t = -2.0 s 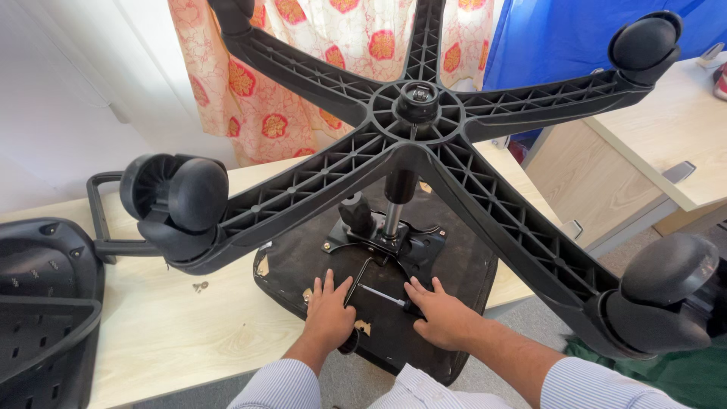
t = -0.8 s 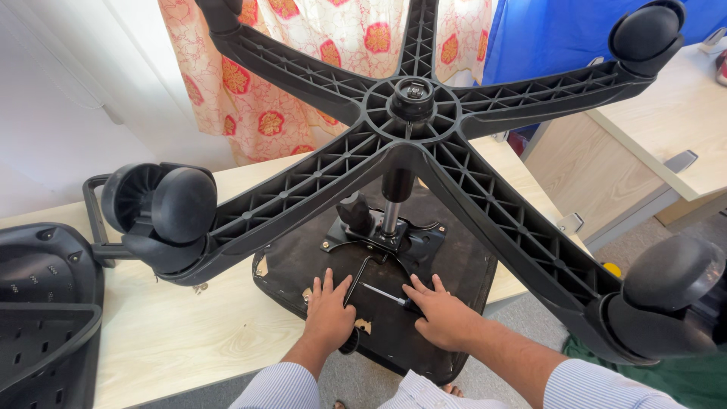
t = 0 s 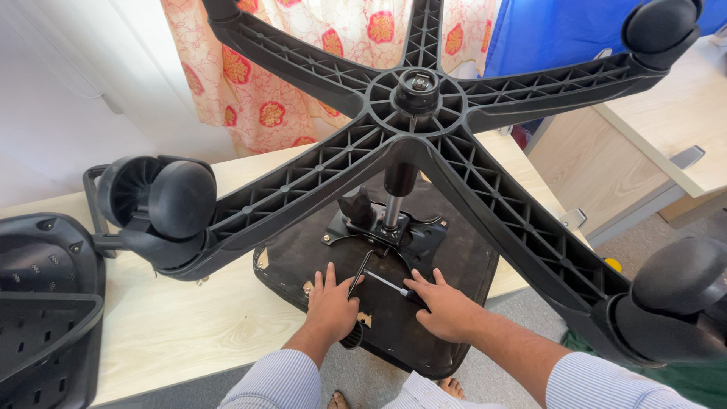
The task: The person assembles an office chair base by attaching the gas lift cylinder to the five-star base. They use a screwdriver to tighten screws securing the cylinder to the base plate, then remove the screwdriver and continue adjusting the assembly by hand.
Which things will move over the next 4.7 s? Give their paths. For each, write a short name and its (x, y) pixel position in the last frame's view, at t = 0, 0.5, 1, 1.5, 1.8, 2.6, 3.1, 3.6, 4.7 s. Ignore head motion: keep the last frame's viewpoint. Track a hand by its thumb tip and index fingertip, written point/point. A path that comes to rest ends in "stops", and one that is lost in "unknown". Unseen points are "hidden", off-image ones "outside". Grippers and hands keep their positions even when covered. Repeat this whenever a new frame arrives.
black office chair with five-star wheeled base: (399, 178) (399, 178) (399, 178) (399, 178) (399, 178) (410, 168) (394, 173) stops
black-handled screwdriver: (409, 294) (412, 289) (424, 285) (441, 260) (431, 257) (407, 247) (410, 262) (426, 284) (407, 280)
left hand: (355, 301)/(359, 277) (348, 307)/(354, 276) (350, 304)/(356, 278) (341, 305)/(357, 277) (336, 301)/(351, 272) (361, 295)/(365, 256) (354, 308)/(347, 248) (349, 287)/(356, 245) (342, 275)/(351, 236)
right hand: (428, 317)/(410, 280) (428, 310)/(417, 277) (435, 306)/(426, 282) (430, 275)/(432, 264) (428, 267)/(431, 252) (413, 258)/(405, 250) (412, 269)/(401, 259) (429, 294)/(423, 281) (410, 282)/(408, 280)

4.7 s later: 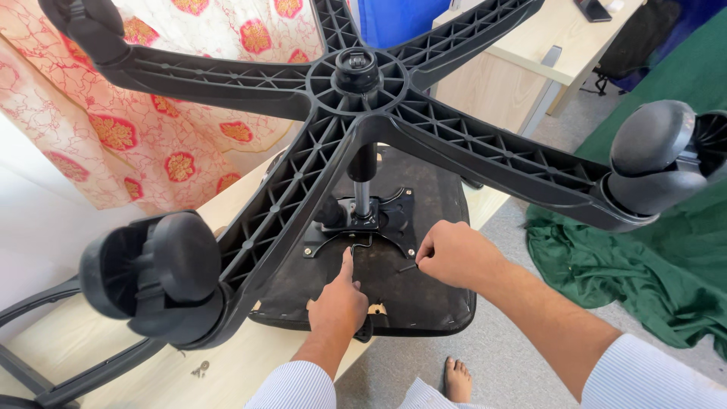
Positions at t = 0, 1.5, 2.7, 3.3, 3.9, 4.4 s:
black office chair with five-star wheeled base: (361, 166) (346, 163) (356, 166) (347, 175) (328, 173) (323, 183)
black-handled screwdriver: (424, 262) (389, 273) (381, 282) (393, 260) (404, 239) (398, 212)
left hand: (356, 287)/(346, 247) (344, 303)/(310, 253) (299, 283)/(308, 245) (335, 294)/(320, 246) (404, 271)/(331, 251) (384, 250)/(337, 239)
right hand: (428, 262)/(424, 262) (394, 275)/(388, 274) (389, 287)/(381, 284) (415, 237)/(413, 232) (410, 243)/(402, 244) (393, 214)/(391, 211)

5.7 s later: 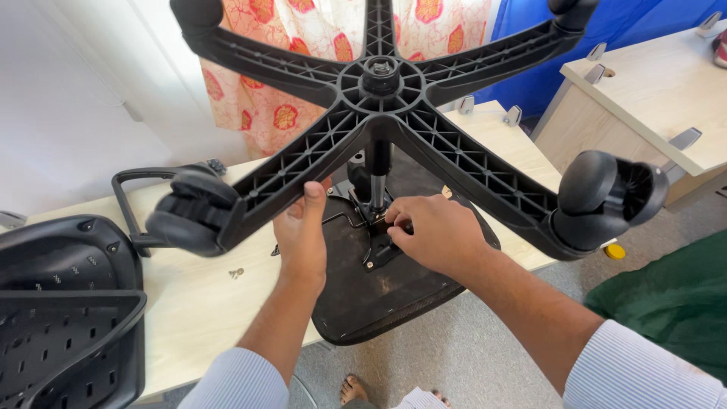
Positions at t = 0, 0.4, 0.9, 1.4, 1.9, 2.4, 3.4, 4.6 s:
black office chair with five-star wheeled base: (377, 159) (368, 163) (346, 147) stops
black-handled screwdriver: (402, 229) (399, 242) (391, 238) (397, 243) (399, 244) (434, 206) (387, 248) (409, 262)
left hand: (314, 181)/(309, 164) (281, 175)/(317, 175) (348, 278)/(339, 253) (360, 291)/(356, 254) (357, 299)/(355, 253) (359, 301)/(355, 254) (332, 293)/(340, 260) (372, 330)/(369, 299)
right hand: (395, 232)/(391, 223) (391, 244)/(388, 238) (387, 241)/(389, 236) (393, 249)/(392, 248) (398, 234)/(400, 231) (428, 201)/(432, 202) (382, 246)/(386, 244) (408, 266)/(406, 259)

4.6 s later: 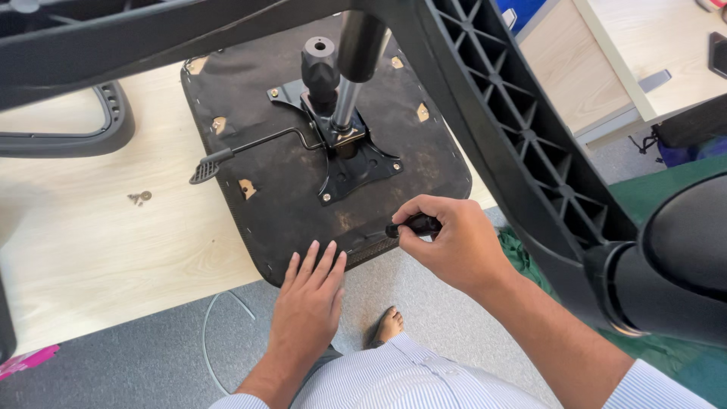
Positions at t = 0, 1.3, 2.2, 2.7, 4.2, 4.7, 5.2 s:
black office chair with five-star wheeled base: (359, 59) (431, 77) (393, 51) (372, 69) (387, 64) (387, 68) (396, 89)
black-handled screwdriver: (404, 228) (529, 197) (405, 182) (356, 181) (396, 129) (396, 132) (420, 125)
left hand: (341, 290)/(341, 254) (442, 270)/(430, 219) (407, 193)/(396, 193) (370, 191)/(353, 189) (398, 142)/(391, 132) (402, 145)/(391, 127) (378, 122)/(385, 116)
right hand: (404, 233)/(400, 222) (524, 198)/(522, 189) (460, 150)/(456, 148) (449, 175)/(451, 161) (436, 155)/(431, 171) (433, 179)/(427, 190) (424, 198)/(414, 220)

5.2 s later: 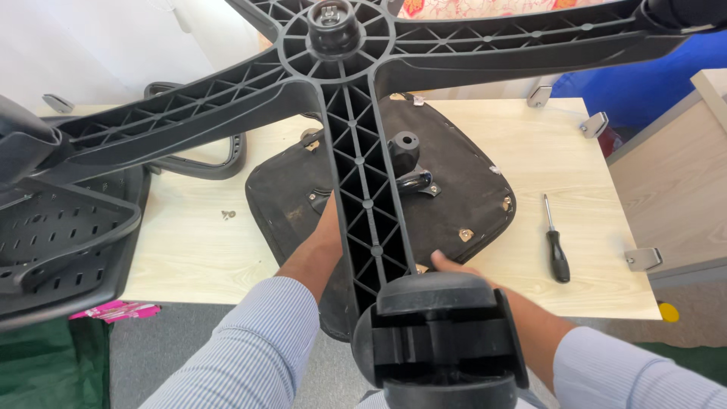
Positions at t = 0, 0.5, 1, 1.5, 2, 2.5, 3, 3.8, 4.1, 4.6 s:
black office chair with five-star wheeled base: (359, 153) (338, 150) (342, 113) stops
black-handled screwdriver: (408, 184) (387, 174) (383, 158) (382, 216) (399, 233) (405, 230) (389, 246) (385, 244) (384, 251) (386, 257)
left hand: (366, 177)/(376, 172) (382, 180)/(386, 172) (380, 171)/(378, 154) (378, 229)/(376, 209) (370, 258)/(342, 222) (361, 278)/(347, 257) (366, 279)/(363, 264) (365, 284)/(365, 262) stops
right hand: (430, 254)/(422, 275) (473, 225)/(453, 247) (445, 245)/(425, 263) (447, 225)/(436, 240) (399, 235)/(403, 221) (396, 239)/(399, 223) (379, 253)/(385, 237) (379, 256)/(377, 236) (381, 262)/(373, 246) (384, 270)/(374, 258)

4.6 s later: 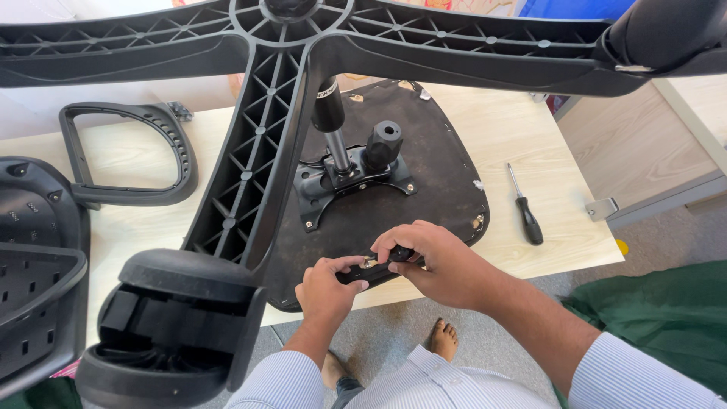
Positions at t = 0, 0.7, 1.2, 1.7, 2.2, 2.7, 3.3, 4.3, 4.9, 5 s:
black-handled screwdriver: (394, 254) (391, 250) (366, 238) (368, 239) (369, 243) (377, 251) (375, 241) (380, 248) stops
left hand: (366, 289)/(362, 262) (366, 289)/(363, 264) (363, 292)/(365, 265) (362, 292)/(365, 266) (361, 290)/(354, 267) (358, 294)/(360, 265) (357, 297)/(365, 268) stops
right hand: (393, 269)/(382, 258) (387, 263)/(381, 252) (363, 241)/(363, 241) (360, 244)/(363, 244) (358, 254)/(361, 250) (376, 257)/(360, 243) (358, 244)/(372, 241) (379, 254)/(363, 247) (372, 243)/(377, 236) (373, 238)/(376, 238)

